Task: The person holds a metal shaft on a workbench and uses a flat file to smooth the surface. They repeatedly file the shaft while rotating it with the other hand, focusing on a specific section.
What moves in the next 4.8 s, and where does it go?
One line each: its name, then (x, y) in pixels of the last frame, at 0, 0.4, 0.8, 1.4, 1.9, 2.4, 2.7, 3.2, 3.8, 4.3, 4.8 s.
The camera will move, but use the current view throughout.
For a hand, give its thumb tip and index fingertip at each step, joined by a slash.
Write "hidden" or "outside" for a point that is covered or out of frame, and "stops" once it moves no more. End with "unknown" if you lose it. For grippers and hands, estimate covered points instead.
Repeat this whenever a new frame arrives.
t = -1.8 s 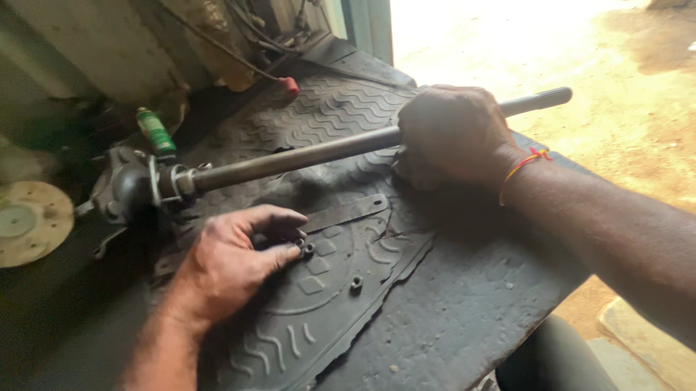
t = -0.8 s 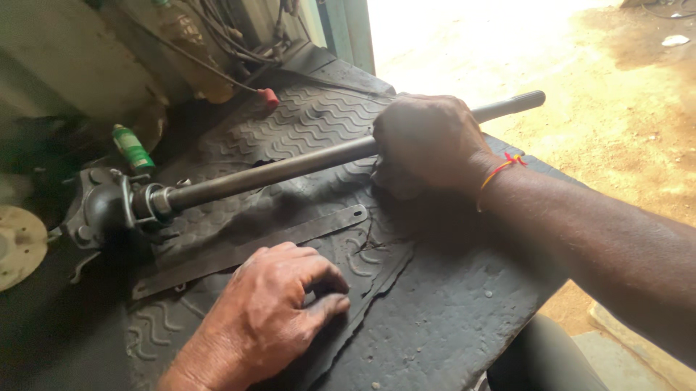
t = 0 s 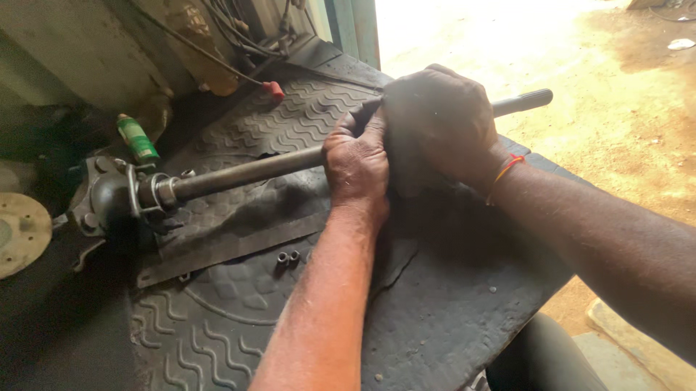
dark greasy rag: (408, 163) (404, 168) (420, 161) (423, 166) (424, 166) (426, 169) (423, 168) (420, 167) (423, 167) (426, 174) (418, 176)
small steel nut: (381, 102) (379, 115) (385, 122) (392, 125) (396, 128) (398, 127) (397, 124) (395, 116) (394, 118) hidden hidden
left hand: (384, 103)/(388, 100) (375, 113)/(378, 112) (376, 118)/(379, 111) (385, 121)/(386, 114) (406, 126)/(389, 129) (402, 126)/(388, 128) (394, 123)/(393, 116) (395, 118)/(400, 120) (399, 117)/(406, 114) (390, 124)/(393, 124) (377, 119)/(394, 121)
right hand: (395, 110)/(394, 102) (396, 129)/(408, 135) (418, 102)/(410, 99) (425, 94)/(420, 91) (415, 116)/(406, 117) (413, 114)/(406, 117) (414, 113)/(406, 115) (408, 113)/(408, 109) (409, 112)/(406, 110) (403, 130)/(401, 131) (402, 132)/(406, 128)

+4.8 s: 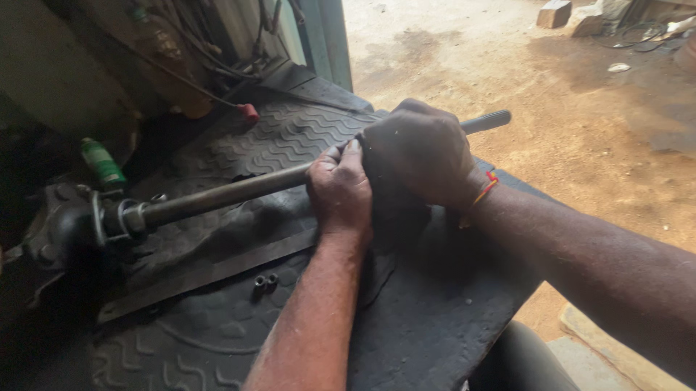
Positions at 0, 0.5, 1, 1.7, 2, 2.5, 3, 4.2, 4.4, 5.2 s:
dark greasy rag: (391, 193) (394, 193) (393, 193) (388, 191) (389, 191) (390, 192) (391, 185) (394, 174) (394, 177) (384, 177)
small steel nut: hidden hidden hidden hidden hidden hidden hidden (359, 134) (365, 140) (271, 234)
left hand: (349, 140)/(366, 141) (360, 134)/(378, 145) (352, 129)/(364, 138) (357, 131)/(369, 138) (355, 130)/(363, 142) (356, 131)/(368, 133) (363, 125)/(377, 129) (347, 133)/(350, 134) (356, 137)/(355, 127) (275, 233)/(269, 207)
right hand: (374, 151)/(376, 147) (369, 162)/(376, 150) (371, 147)/(385, 152) (368, 141)/(377, 145) (367, 142)/(382, 146) (372, 144)/(371, 140) (384, 139)/(384, 133) (404, 123)/(390, 112) (392, 132)/(376, 112) (369, 143)/(374, 135)

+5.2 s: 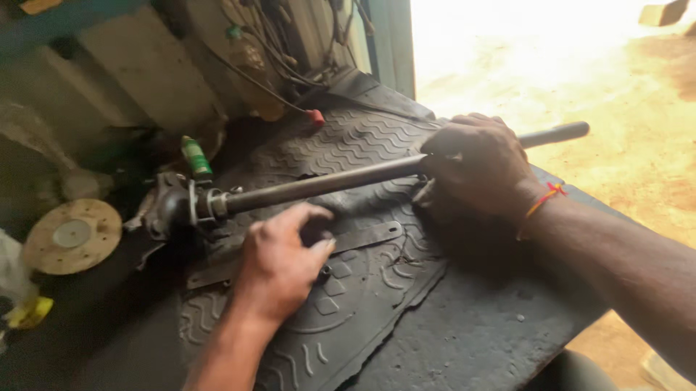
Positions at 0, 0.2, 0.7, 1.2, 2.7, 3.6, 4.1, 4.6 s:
flat metal hacksaw blade: (329, 245) (329, 245) (329, 245) (308, 249) (306, 242) stops
dark greasy rag: (437, 195) (436, 198) (439, 200) (441, 205) (447, 206) (450, 207) (450, 195) (442, 208)
small steel nut: (327, 236) (325, 247) (320, 274) stops
small steel nut: (226, 282) (226, 282) (226, 282) hidden (417, 161) (426, 164) (418, 163) (418, 166)
left hand: (332, 236)/(329, 212) (331, 255)/(327, 225) (196, 298)/(180, 296) (227, 283)/(213, 270) (422, 180)/(418, 160) (419, 168)/(412, 165) (417, 163)/(414, 160) (416, 169)/(412, 162)
right hand: (426, 163)/(432, 155) (428, 164)/(433, 162) (431, 168)/(441, 172) (434, 166)/(437, 167) (428, 167)/(422, 161) (439, 159)/(447, 159) (461, 155)/(450, 135) (429, 174)/(433, 180)

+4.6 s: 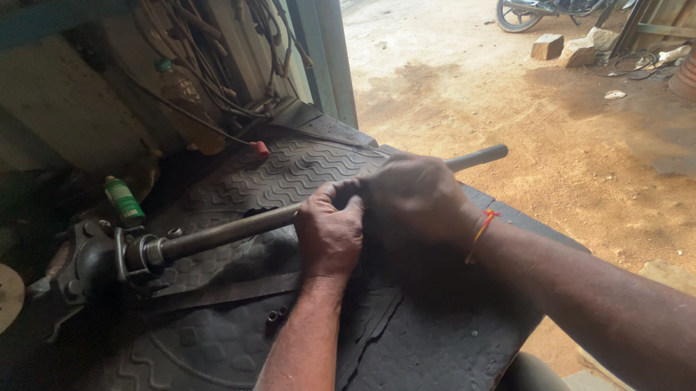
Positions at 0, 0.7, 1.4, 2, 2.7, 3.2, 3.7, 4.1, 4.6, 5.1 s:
dark greasy rag: (389, 228) (381, 235) (397, 228) (381, 234) (371, 239) (375, 240) (391, 230) (379, 237) (380, 237) (389, 232)
left hand: (360, 192)/(354, 185) (351, 187)/(359, 184) (341, 194)/(353, 193) (354, 197)/(367, 194) (337, 188)/(346, 186) (356, 196)/(370, 198) (359, 199)/(376, 202) (356, 200)/(371, 202) stops
right hand: (372, 196)/(376, 202) (369, 209)/(372, 200) (376, 189)/(386, 182) (366, 207)/(360, 196) (356, 226)/(364, 230) (363, 207)/(363, 196) (375, 177)/(374, 182) (365, 205)/(364, 199) (368, 204)/(360, 196) (375, 196)/(371, 181)

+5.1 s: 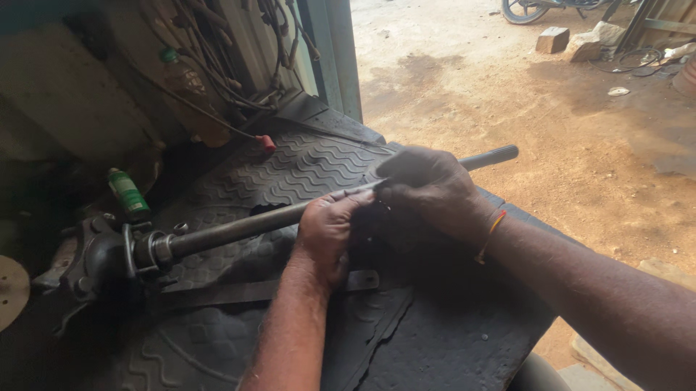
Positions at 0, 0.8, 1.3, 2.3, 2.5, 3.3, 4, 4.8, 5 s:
dark greasy rag: (398, 226) (400, 232) (388, 238) (387, 235) (385, 235) (395, 231) stops
small steel nut: (376, 192) (371, 191) (363, 192) (362, 190) (361, 191) hidden hidden (326, 205) (256, 293)
left hand: (368, 192)/(381, 191) (358, 191)/(367, 188) (357, 191)/(369, 190) (357, 188)/(366, 187) (356, 187)/(365, 185) (363, 188)/(375, 192) (368, 191)/(379, 190) (322, 204)/(323, 205) (259, 293)/(253, 285)
right hand: (385, 189)/(381, 174) (378, 201)/(393, 196) (372, 204)/(375, 201) (368, 204)/(383, 204) (364, 208)/(382, 210) (378, 205)/(386, 199) (380, 193)/(382, 196) (379, 203)/(395, 198) (377, 200)/(394, 198)

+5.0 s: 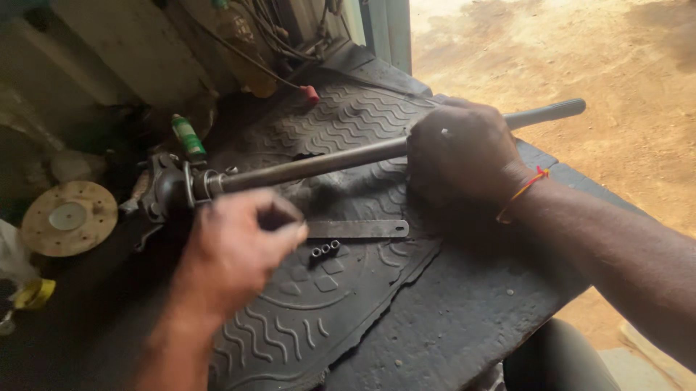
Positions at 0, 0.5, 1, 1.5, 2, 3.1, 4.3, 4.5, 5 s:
steel axle shaft with hub: (353, 157) (353, 157) (353, 157) (353, 157) (353, 157) (353, 169) (407, 187) (410, 187) (391, 187)
flat metal hacksaw blade: (312, 230) (312, 230) (312, 230) (312, 230) hidden outside (620, 175) (598, 183) (605, 179)
dark greasy rag: (430, 190) (438, 198) (602, 165) (450, 161) (368, 192) (436, 174) stops
small steel nut: (302, 226) (312, 267) hidden hidden hidden hidden hidden hidden hidden
left hand: (304, 228)/(300, 221) (319, 239)/(308, 220) (332, 273)/(327, 224) (333, 268)/(325, 242) (285, 242)/(288, 212) (451, 156)/(439, 153) (501, 198)/(489, 167) (503, 197)/(487, 168) (505, 198)/(485, 172)
right hand: (418, 160)/(435, 158) (426, 168)/(433, 169) (646, 92)/(614, 98) (447, 119)/(432, 128) (372, 188)/(370, 158) outside (669, 247)/(662, 205) (650, 255)/(636, 208) (647, 242)/(643, 204)

